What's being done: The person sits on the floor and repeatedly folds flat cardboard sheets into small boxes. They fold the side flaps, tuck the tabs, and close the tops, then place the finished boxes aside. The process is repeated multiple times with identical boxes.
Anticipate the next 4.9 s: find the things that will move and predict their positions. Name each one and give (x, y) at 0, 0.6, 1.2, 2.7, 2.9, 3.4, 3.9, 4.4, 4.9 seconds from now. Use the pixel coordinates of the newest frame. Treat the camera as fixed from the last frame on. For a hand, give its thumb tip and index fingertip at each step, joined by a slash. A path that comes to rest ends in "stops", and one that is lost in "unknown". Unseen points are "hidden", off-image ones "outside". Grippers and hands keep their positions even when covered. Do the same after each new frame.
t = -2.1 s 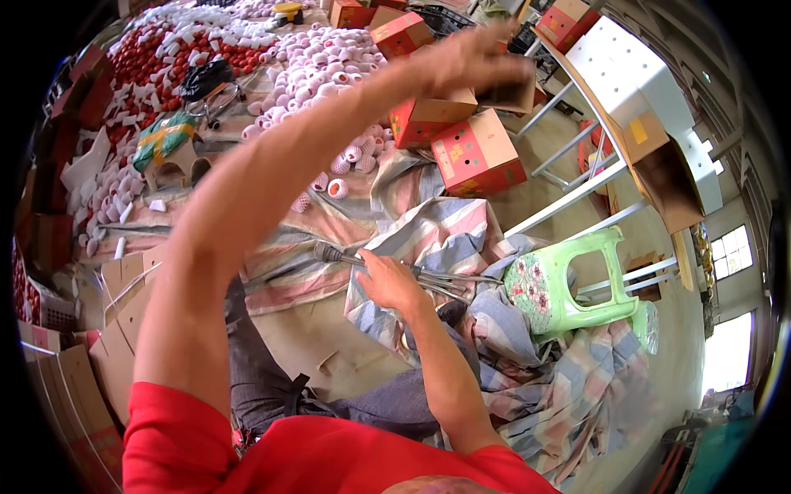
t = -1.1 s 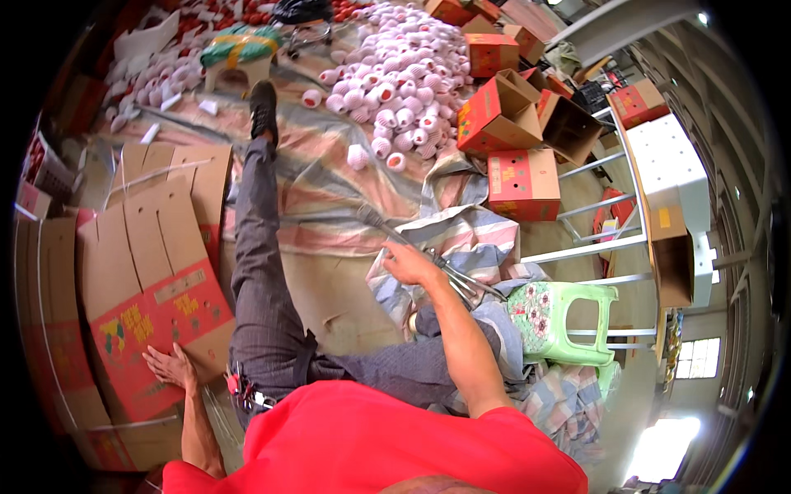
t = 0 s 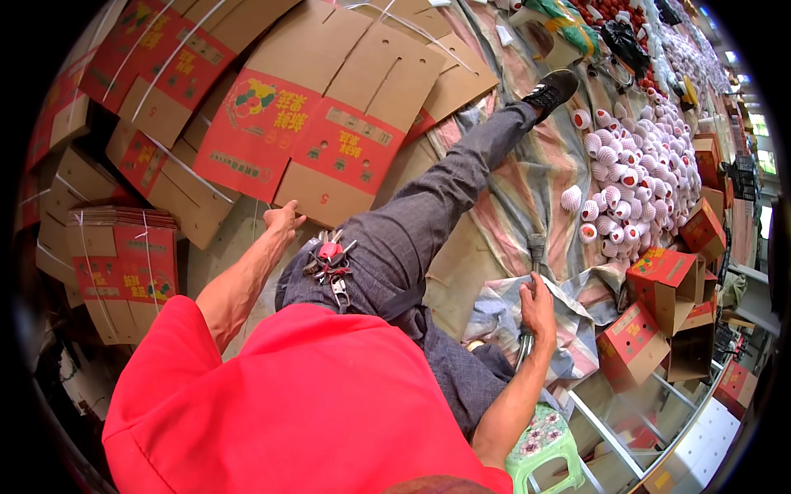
red and brown cardboard fruit box: (319, 109) (320, 110) (316, 115) (467, 62) (581, 144) (611, 266) (579, 253) (586, 249) (522, 290)
left hand: (295, 201)/(294, 207) (324, 188)/(319, 193) (314, 204)/(307, 210) (464, 143)/(465, 147) (452, 154)/(460, 143) (504, 193)/(499, 181) (600, 106)/(572, 64) (643, 104)/(608, 45) (613, 164)/(613, 122)
right hand: (524, 287)/(533, 273) (520, 286)/(530, 273) (519, 290)/(527, 279) (540, 284)/(546, 275) (628, 311)/(612, 290) (632, 390)/(637, 380) (552, 360)/(564, 349) (577, 401)/(592, 361) (482, 465)/(544, 397)

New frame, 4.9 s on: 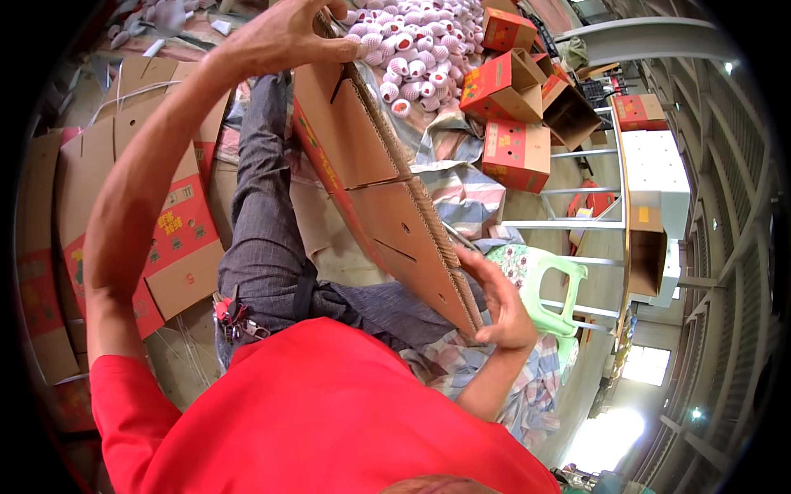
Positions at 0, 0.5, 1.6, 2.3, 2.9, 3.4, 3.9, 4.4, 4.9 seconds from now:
red and brown cardboard fruit box: (377, 198) (408, 191) (431, 183) (406, 176) (391, 186) (387, 189) (388, 175) (391, 176) (379, 180)
left hand: (351, 50)/(332, 20) (358, 116)/(347, 83) (414, 146)/(463, 93) (458, 180)/(453, 164) (417, 189)/(422, 182) (388, 170)/(387, 164) (356, 135)/(367, 83) (359, 146)/(364, 101) (373, 183)/(381, 141)
right hand: (478, 340)/(467, 252) (535, 268)/(526, 258) (532, 193)/(541, 182) (485, 158)/(474, 150) (404, 186)/(405, 181) (404, 181)/(407, 161) (380, 180)/(379, 161) (448, 170)/(459, 157) (394, 164)/(418, 143)

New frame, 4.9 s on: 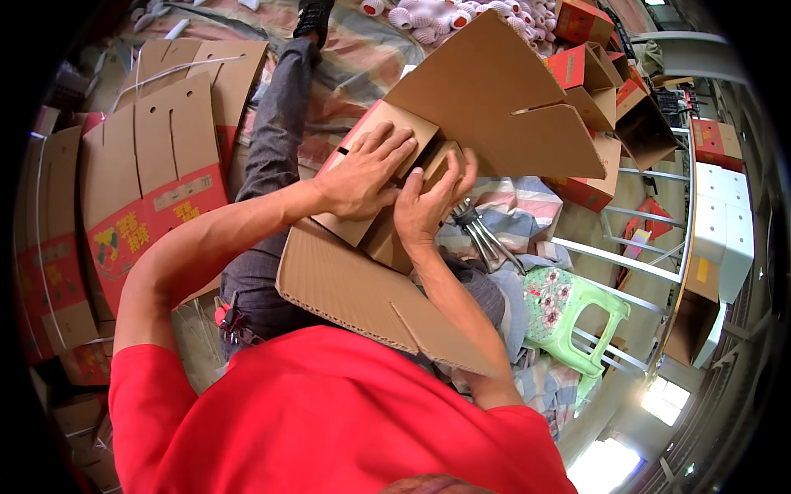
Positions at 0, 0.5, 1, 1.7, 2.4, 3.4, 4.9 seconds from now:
red and brown cardboard fruit box: (402, 191) (393, 191) (390, 184) (430, 177) (409, 190) (392, 196) (405, 214)
left hand: (395, 194)/(409, 143) (379, 179)/(408, 152) (309, 226)/(349, 242) (366, 181)/(418, 177) (342, 227)/(385, 187) (332, 235)/(357, 202) (366, 222)/(376, 210)
right hand: (422, 173)/(455, 150) (407, 178)/(407, 161) (413, 173)/(411, 161) (410, 175)/(412, 158) (420, 185)/(431, 166) (428, 245)/(432, 234) (423, 259)/(428, 248)

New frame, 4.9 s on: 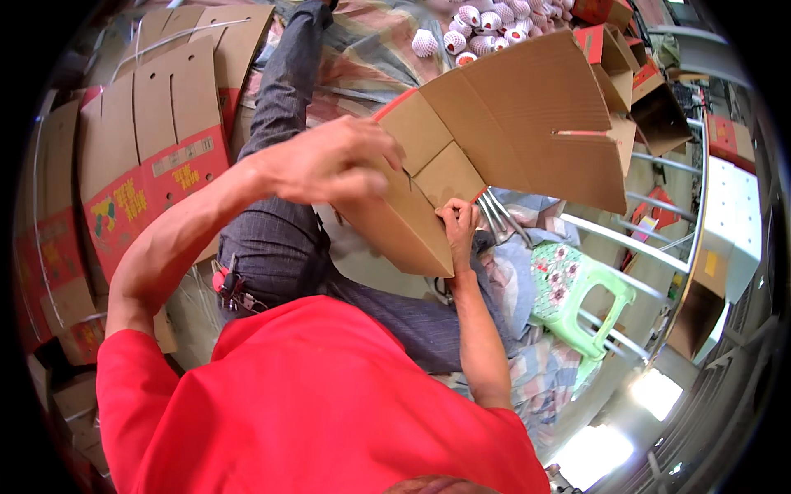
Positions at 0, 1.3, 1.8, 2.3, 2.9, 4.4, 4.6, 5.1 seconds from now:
red and brown cardboard fruit box: (414, 173) (414, 173) (402, 171) (401, 160) (393, 167) (404, 155) (400, 153) (392, 163)
left hand: (374, 175)/(385, 164) (401, 141)/(403, 90) (386, 147)/(369, 102) (473, 14)/(461, 33) (398, 168)/(418, 154) (422, 93)/(431, 69) (419, 92)/(426, 66) (397, 109)/(408, 87)
right hand: (431, 222)/(436, 211) (457, 196)/(458, 190) (460, 192)/(451, 184) (457, 177)/(454, 174) (439, 186)/(449, 172) (469, 186)/(464, 179) (469, 182)/(461, 186) (453, 189)/(453, 182)

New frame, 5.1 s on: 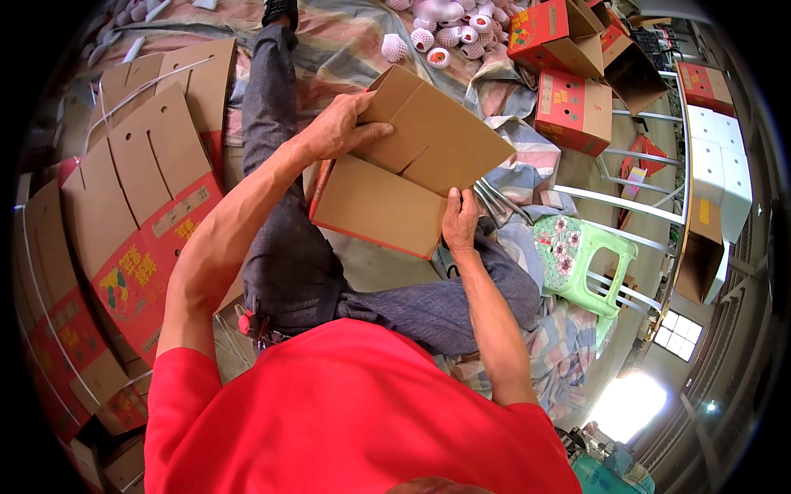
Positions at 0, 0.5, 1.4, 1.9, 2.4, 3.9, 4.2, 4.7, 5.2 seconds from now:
red and brown cardboard fruit box: (393, 179) (394, 180) (392, 195) (387, 198) (387, 200) (438, 185) (413, 144) (398, 149) (375, 153)
left hand: (390, 129)/(396, 105) (420, 114)/(449, 90) (421, 135)/(437, 122) (434, 159)/(435, 148) (417, 178)/(422, 162) (381, 150)/(375, 149) (399, 199)/(399, 182) (376, 176)/(380, 144) (350, 181)/(359, 151)
right hand: (453, 191)/(451, 183) (453, 192)/(453, 184) (458, 179)/(458, 148) (456, 199)/(467, 165) (444, 217)/(462, 180) (492, 212)/(499, 195) (490, 218)/(485, 210) (453, 173)/(449, 164) (440, 179)/(442, 164)

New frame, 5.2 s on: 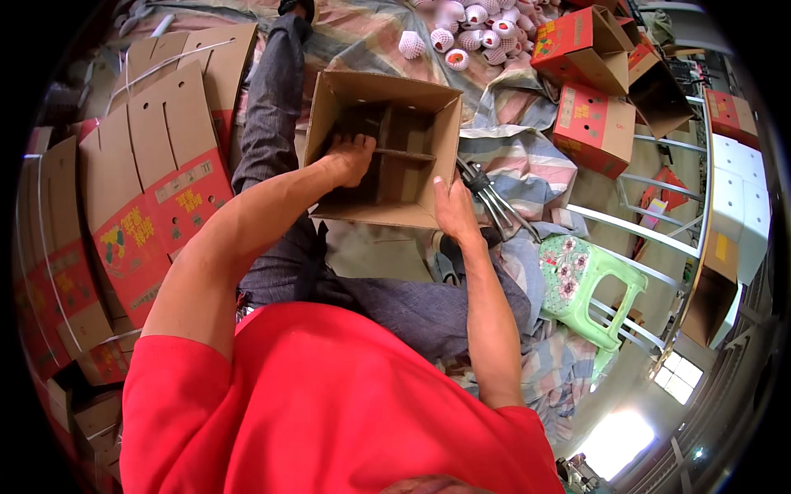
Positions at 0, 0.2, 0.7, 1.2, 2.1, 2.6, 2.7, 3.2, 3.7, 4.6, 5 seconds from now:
red and brown cardboard fruit box: (383, 148) (393, 147) (373, 136) (663, 20) hidden hidden hidden hidden hidden hidden hidden
flat red and brown cardboard box sheet: (154, 191) (154, 191) (154, 191) (154, 191) (154, 191) (154, 191) (154, 191) (128, 225) (96, 257) (195, 76) (380, 115)
left hand: (352, 172)/(365, 144) (373, 161)/(392, 130) (331, 224)/(347, 213) (654, 54)/(642, 15) (157, 232)/(135, 234) (143, 269)/(127, 293) (162, 273)/(141, 292) (216, 260)/(224, 258) (205, 262)/(210, 258) (183, 200)/(192, 166) (286, 226)/(328, 185)
right hand: (438, 178)/(444, 163) (447, 178)/(449, 181) (523, 152)/(506, 128) (612, 216)/(614, 203) (448, 171)/(456, 156) (451, 176)/(457, 162) (460, 192)/(463, 181) (445, 170)/(450, 157) (439, 176)/(442, 162) (457, 153)/(462, 135) (477, 121)/(496, 101)

